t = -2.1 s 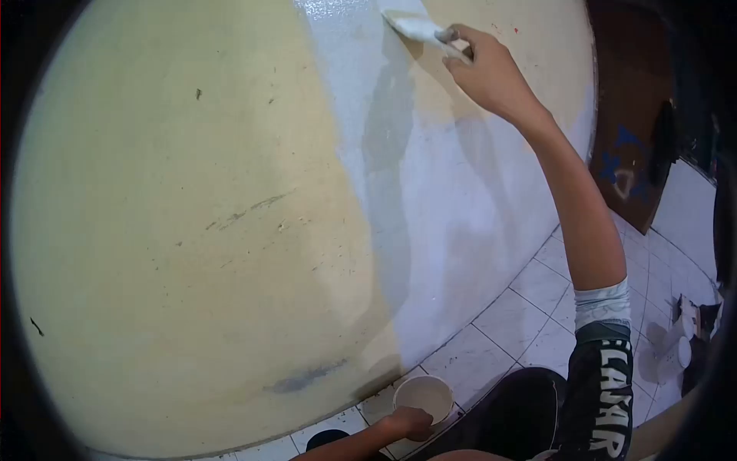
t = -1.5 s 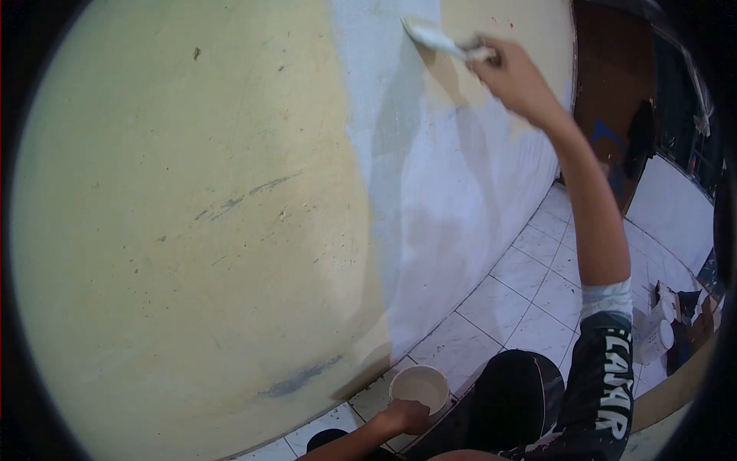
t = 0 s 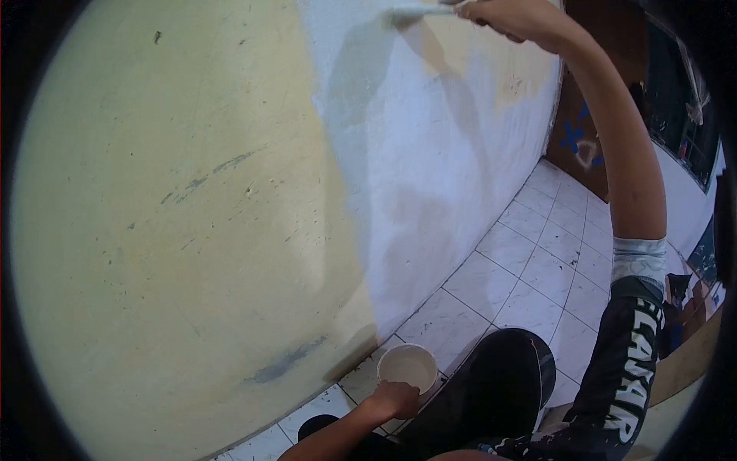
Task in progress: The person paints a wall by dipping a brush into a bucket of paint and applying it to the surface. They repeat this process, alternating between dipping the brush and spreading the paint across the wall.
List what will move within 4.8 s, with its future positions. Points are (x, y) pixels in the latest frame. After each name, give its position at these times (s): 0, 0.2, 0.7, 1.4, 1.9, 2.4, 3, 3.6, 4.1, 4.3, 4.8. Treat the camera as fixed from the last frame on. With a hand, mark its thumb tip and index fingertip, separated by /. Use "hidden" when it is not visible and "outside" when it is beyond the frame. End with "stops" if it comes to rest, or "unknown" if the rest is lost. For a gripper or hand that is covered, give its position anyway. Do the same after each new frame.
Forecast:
white paintbrush: (426, 10) (441, 13) (435, 201) (437, 125) (448, 182) (445, 193) (440, 206) (446, 161) (449, 124) (444, 200) (433, 329)
left hand: (421, 405)/(408, 400) (420, 405)/(406, 401) (418, 404)/(405, 400) (414, 402)/(400, 397) (419, 401)/(406, 397) (417, 402)/(403, 398) (416, 405)/(402, 400) (415, 397)/(403, 393) (414, 414)/(401, 408) (416, 417)/(405, 409) (432, 401)/(423, 396)
right hand: (469, 16)/(460, 15) (465, 27)/(465, 17) (459, 206)/(452, 196) (457, 154)/(455, 140) (468, 189)/(463, 183) outside (467, 217)/(461, 204) outside (472, 148)/(471, 136) (460, 222)/(460, 210) (451, 325)/(442, 325)

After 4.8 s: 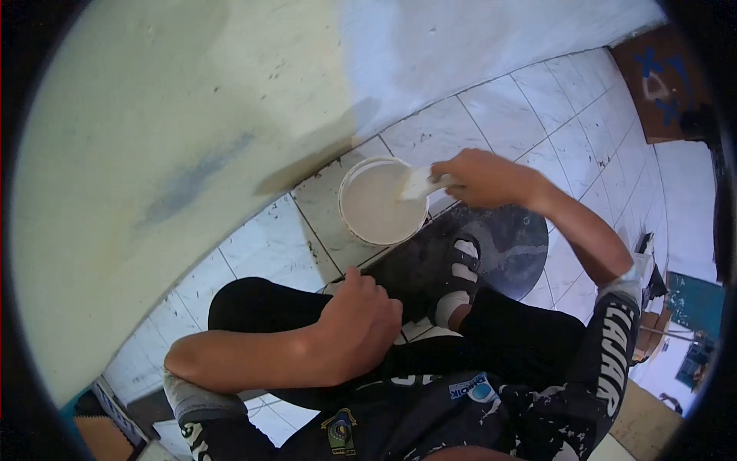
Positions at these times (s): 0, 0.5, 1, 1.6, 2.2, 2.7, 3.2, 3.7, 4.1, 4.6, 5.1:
white paintbrush: (424, 183) (359, 198) (370, 199) (382, 197) (397, 193) (425, 190) (606, 36) hidden hidden hidden hidden
right hand: (456, 190)/(440, 181) (385, 203)/(368, 202) (385, 208)/(383, 204) (398, 211)/(387, 204) (424, 183)/(426, 187) (454, 179)/(470, 196) (642, 64)/(629, 85) unknown

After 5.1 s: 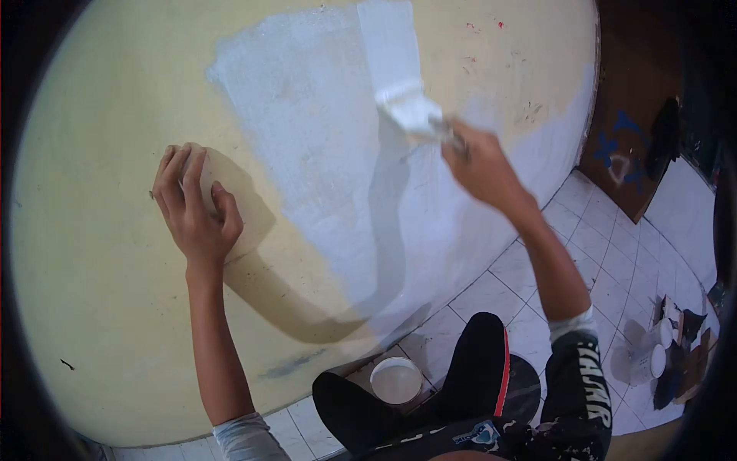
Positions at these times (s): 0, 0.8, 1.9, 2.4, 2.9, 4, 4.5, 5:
white paintbrush: (418, 114) (424, 166) (447, 125) (458, 106) (451, 58) (473, 29) (482, 174) (483, 174)
left hand: (207, 186)/(201, 147) (209, 186)/(204, 148) (211, 187)/(204, 146) (215, 186)/(207, 145) (216, 186)/(209, 144) (225, 187)/(214, 144) stops
right hand: (446, 148)/(439, 127) (448, 199)/(440, 177) (471, 153)/(464, 134) (479, 103)/(474, 98) (471, 79)/(471, 65) (496, 27)/(493, 20) (502, 181)/(498, 172) (517, 8)/(513, 14)

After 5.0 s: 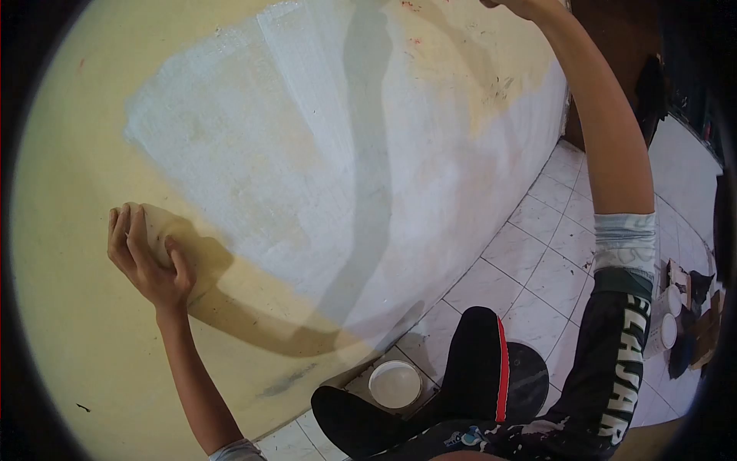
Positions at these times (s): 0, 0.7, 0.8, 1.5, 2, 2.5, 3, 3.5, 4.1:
white paintbrush: (444, 169) (446, 169) (441, 132) (430, 58) (450, 264) (438, 309) (453, 314) (527, 340) (563, 339)
small white paint bucket: (395, 385) (395, 385) (395, 385) (395, 385) (395, 385) (399, 384) (415, 373) (452, 350) (464, 333)
left hand: (161, 237)/(137, 204) (161, 245)/(137, 207) (160, 244)/(137, 207) (165, 235)/(139, 203) (279, 332)/(257, 313) (371, 377)/(371, 387) (373, 373)/(386, 378) (408, 358)/(420, 361) (429, 335)/(438, 339)
right hand: outside (470, 169)/(466, 164) (462, 130)/(457, 125) (449, 81)/(451, 68) (465, 277)/(466, 273) (457, 318)/(456, 318) (473, 323)/(472, 322) (540, 366)/(535, 361) (563, 375)/(570, 360)

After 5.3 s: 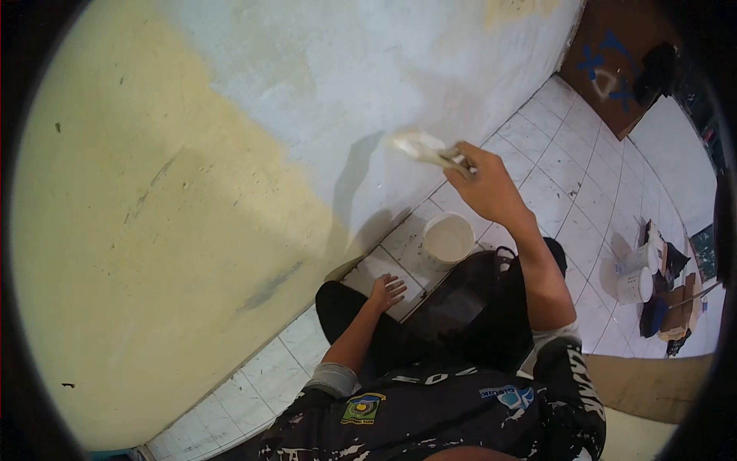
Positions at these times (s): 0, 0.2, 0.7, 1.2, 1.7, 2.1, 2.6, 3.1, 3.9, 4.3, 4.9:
white paintbrush: (426, 149) (478, 163) (528, 126) (529, 122) (501, 157) (475, 203) (476, 204) (496, 185) outside outside outside
left hand: (389, 273)/(397, 276) (413, 259)/(421, 264) (435, 230)/(437, 241) (456, 199)/(454, 212) (464, 215)/(451, 224) (467, 217)/(452, 223) (469, 226)/(454, 229) (468, 229)/(453, 230) (468, 236)/(452, 239) stops
right hand: (450, 171)/(449, 156) (488, 181)/(488, 168) (538, 142)/(538, 133) (539, 134)/(538, 127) (516, 156)/(507, 154) (484, 200)/(478, 201) (484, 200)/(482, 198) (510, 181)/(513, 188) outside outside outside

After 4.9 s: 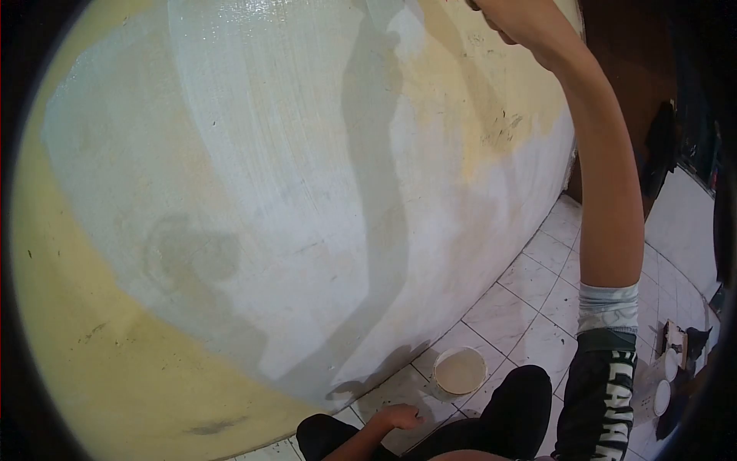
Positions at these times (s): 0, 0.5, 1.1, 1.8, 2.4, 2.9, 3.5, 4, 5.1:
white paintbrush: (446, 78) (453, 149) (432, 165) (442, 162) (449, 160) (460, 151) (473, 143) hidden hidden
right hand: outside (491, 168)/(484, 144) (466, 193)/(459, 180) (470, 21)/(464, 16) (485, 165)/(478, 155) (481, 4)/outside (497, 136)/(489, 130) unknown

